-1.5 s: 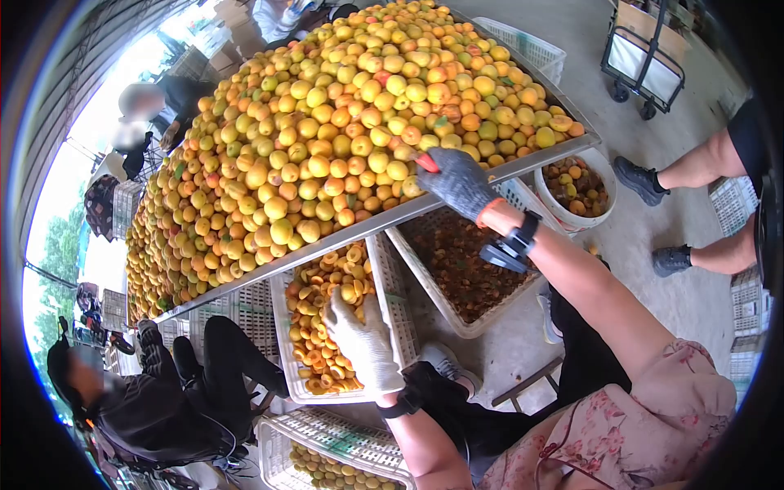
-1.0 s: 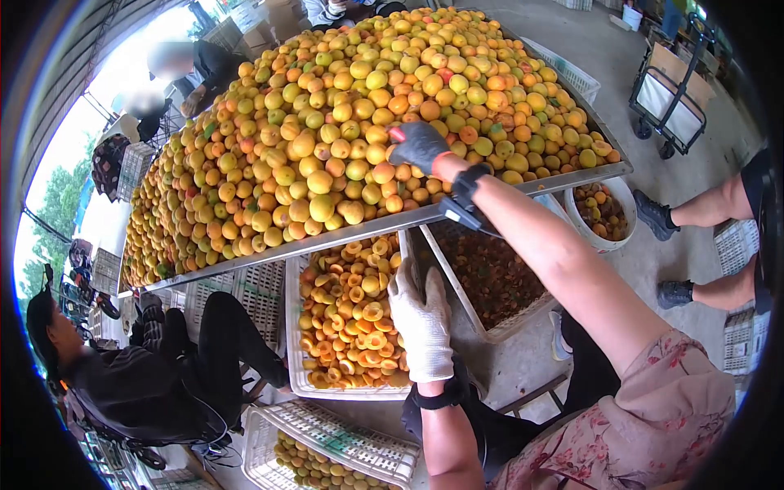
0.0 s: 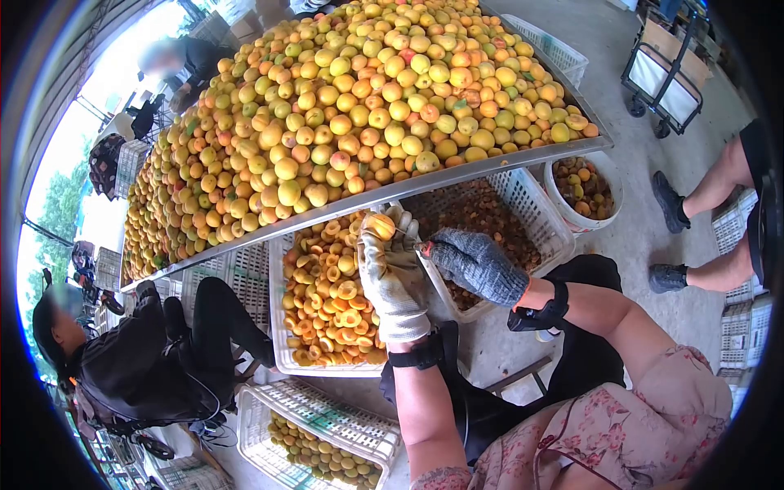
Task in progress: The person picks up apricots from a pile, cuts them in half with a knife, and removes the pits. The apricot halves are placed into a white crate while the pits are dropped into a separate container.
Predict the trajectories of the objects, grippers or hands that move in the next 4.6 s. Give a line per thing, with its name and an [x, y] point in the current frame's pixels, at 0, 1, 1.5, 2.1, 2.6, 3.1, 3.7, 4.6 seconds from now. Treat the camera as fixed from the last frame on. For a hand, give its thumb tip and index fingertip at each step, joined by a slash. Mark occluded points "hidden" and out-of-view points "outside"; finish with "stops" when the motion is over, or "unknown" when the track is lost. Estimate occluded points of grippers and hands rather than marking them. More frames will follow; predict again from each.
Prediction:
red-handled curved knife: [419, 247] [413, 239] [425, 232] [435, 235] [433, 232] [428, 252] [454, 198] [456, 181]
yellow-orange apricot: [379, 227] [395, 224] [405, 217] [423, 222] [419, 219] [378, 227] [405, 232] [445, 239]
left hand: [361, 235]/[381, 210] [380, 236]/[400, 217] [385, 224]/[398, 206] [407, 220]/[429, 215] [397, 223]/[422, 211] [362, 233]/[391, 217] [447, 225]/[437, 213] [421, 231]/[452, 229]
right hand: [433, 254]/[429, 242] [423, 242]/[415, 244] [433, 238]/[430, 243] [444, 239]/[438, 240] [442, 239]/[439, 236] [445, 253]/[448, 250] [448, 205]/[443, 203] [450, 195]/[444, 201]

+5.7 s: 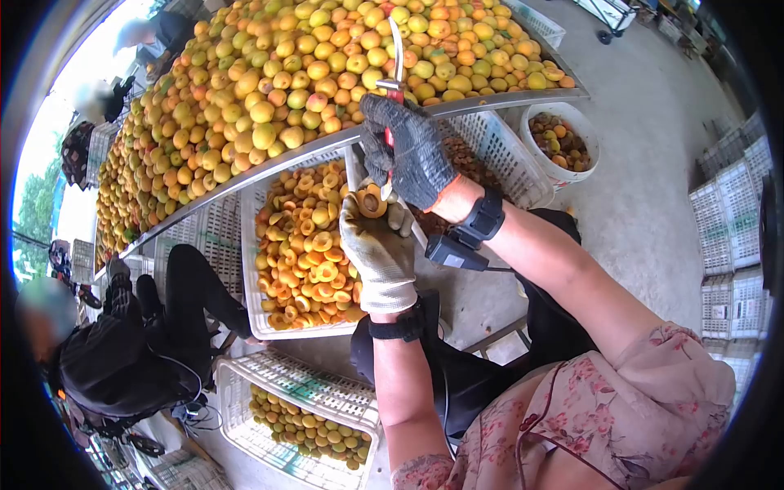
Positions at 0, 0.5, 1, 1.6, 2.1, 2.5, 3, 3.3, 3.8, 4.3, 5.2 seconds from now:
red-handled curved knife: [394, 88] [440, 93] [467, 78] [501, 77] [422, 158] [417, 95] [313, 84] [359, 134] [416, 136] [424, 159] [421, 160]
yellow-orange apricot: [370, 202] [410, 183] [428, 168] [448, 152] hidden hidden hidden hidden hidden hidden hidden
red-blushed orange apricot: hidden hidden hidden hidden hidden hidden hidden [347, 150] [380, 145] [388, 145] [397, 142]
left hand: [347, 197]/[370, 196] [383, 173]/[419, 165] [408, 145]/[433, 146] [421, 140]/[451, 140] [413, 167]/[423, 165] [323, 206]/[299, 201] [327, 190]/[309, 183] [333, 170]/[331, 148] [354, 155]/[379, 133] [363, 147]/[381, 135] [377, 142]/[402, 142]
right hand: [368, 102]/[372, 120] [418, 103]/[412, 109] [452, 78]/[450, 91] [480, 73]/[480, 89] [436, 165]/[435, 148] [416, 112]/[422, 101] [313, 102]/[322, 97] [347, 157]/[367, 152] [428, 151]/[423, 141] [437, 168]/[434, 163] [434, 163]/[426, 174]

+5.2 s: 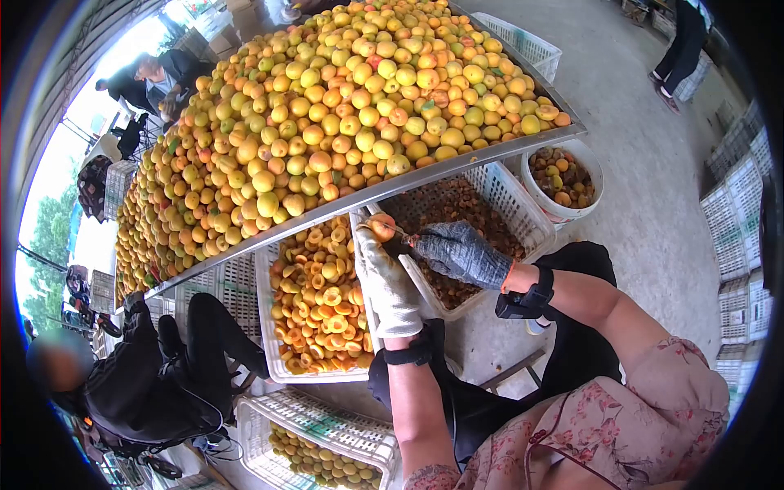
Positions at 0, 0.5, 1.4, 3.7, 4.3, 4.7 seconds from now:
red-handled curved knife: [407, 239] [411, 231] [412, 231] [437, 151] [411, 206] [425, 201]
red-blushed orange apricot: [381, 227] [392, 219] [395, 218] [413, 253] [414, 251] [427, 245]
left hand: [361, 230]/[387, 224] [372, 224]/[391, 211] [381, 222]/[400, 215] [393, 250]/[403, 241] [409, 255]/[403, 246] [428, 249]/[421, 237]
right hand: [418, 243]/[414, 250] [420, 237]/[415, 247] [421, 236]/[422, 244] [439, 162]/[421, 176] [409, 220]/[400, 220] [422, 216]/[412, 220]

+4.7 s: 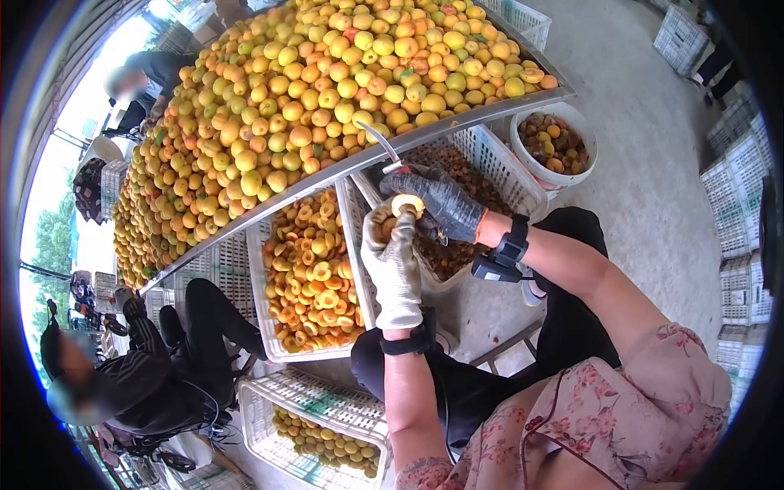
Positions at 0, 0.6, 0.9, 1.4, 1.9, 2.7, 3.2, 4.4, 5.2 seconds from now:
red-handled curved knife: [398, 165] [413, 153] [482, 91] [467, 102] [466, 108] [444, 147] [429, 171] [337, 189] [366, 228]
red-blushed orange apricot: [403, 211] [407, 196] [431, 201] [439, 199] [439, 198] [434, 203] [410, 233] hidden hidden
left hand: [403, 214]/[397, 203] [406, 202]/[401, 193] [430, 202]/[428, 190] [442, 201]/[440, 193] [434, 194]/[430, 181] [431, 203]/[432, 192] [404, 231]/[395, 219] [301, 240]/[313, 215] [308, 232]/[325, 205]
right hand: [396, 181]/[387, 185] [407, 166]/[403, 172] [459, 103]/[448, 112] [441, 120]/[434, 121] [444, 109]/[454, 131] [432, 175]/[436, 168] [438, 191]/[442, 177] [346, 226]/[343, 196] [375, 235]/[376, 229]

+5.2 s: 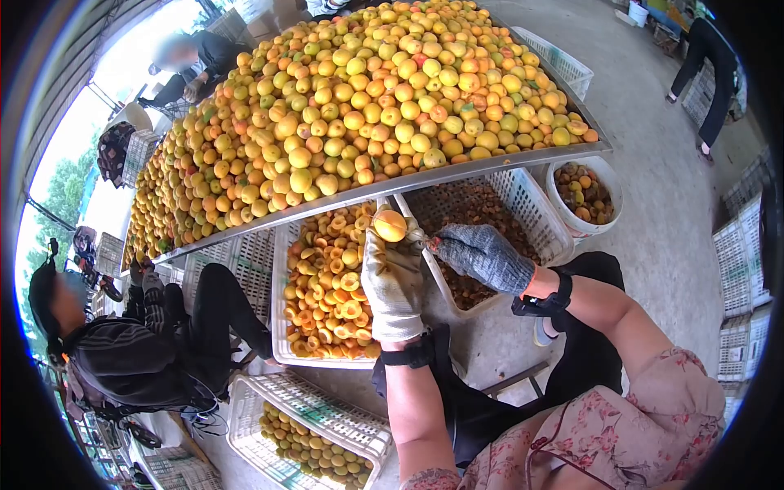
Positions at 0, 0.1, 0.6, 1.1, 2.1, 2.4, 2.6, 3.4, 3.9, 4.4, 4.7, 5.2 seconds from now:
red-handled curved knife: [428, 243] [427, 243] [417, 236] [429, 234] [452, 235] [464, 187] [460, 191] [443, 213] [500, 141] [500, 141] [494, 147] [501, 140]
yellow-orange apricot: [390, 225] [390, 227] [391, 224] [409, 225] [374, 222] [461, 218] [459, 219] [452, 223] [448, 225] [462, 228] [459, 225] [466, 222]
apricot half: hidden hidden hidden hidden hidden hidden hidden hidden [494, 179] [484, 182] [476, 188] [490, 168]
left hand: [371, 236]/[388, 214] [370, 237]/[390, 216] [380, 228]/[392, 209] [387, 223]/[408, 208] [364, 231]/[377, 214] [465, 220]/[453, 204] [448, 219]/[440, 209] [434, 223]/[451, 215] [416, 209]/[461, 207] [437, 218]/[462, 217] [435, 217]/[451, 198] [442, 219]/[458, 203]
right hand: [437, 249]/[435, 245] [435, 248]/[433, 251] [428, 242]/[423, 251] [436, 236]/[434, 248] [456, 245]/[453, 240] [467, 198]/[458, 204] [452, 204]/[453, 211] [442, 225]/[454, 215] [498, 160]/[484, 165] [484, 158]/[478, 154] [473, 165]/[468, 158] [499, 144]/[485, 158]

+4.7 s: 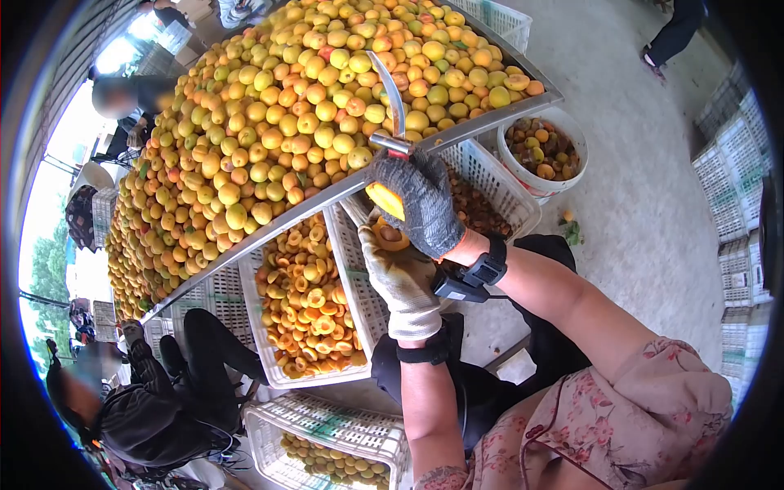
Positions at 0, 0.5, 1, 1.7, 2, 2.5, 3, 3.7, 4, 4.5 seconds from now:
red-handled curved knife: [396, 145] [415, 127] [429, 119] [417, 130] [416, 138] [395, 139] [387, 163] [244, 236] [226, 241] [230, 233]
yellow-orange apricot: [390, 234] [391, 233] [399, 225] [391, 226] [403, 235] [380, 233] [389, 254] hidden hidden hidden
apricot half: [385, 200] [408, 163] [414, 159] [410, 161] [411, 163] [417, 178] [402, 205] hidden hidden hidden
left hand: [359, 233]/[375, 205] [362, 237]/[379, 213] [370, 226]/[389, 204] [374, 225]/[379, 206] [395, 226]/[396, 214] [398, 216]/[389, 214] [403, 233]/[398, 232] [266, 324]/[253, 322] [273, 299]/[264, 296] [279, 266]/[271, 266]
right hand: [373, 174]/[368, 166] [413, 132]/[400, 153] [420, 126]/[408, 146] [418, 134]/[403, 153] [423, 142]/[399, 156] [405, 157]/[387, 161] [395, 176]/[383, 183] [243, 250]/[241, 234] [233, 233]/[221, 225] [245, 221]/[227, 208]

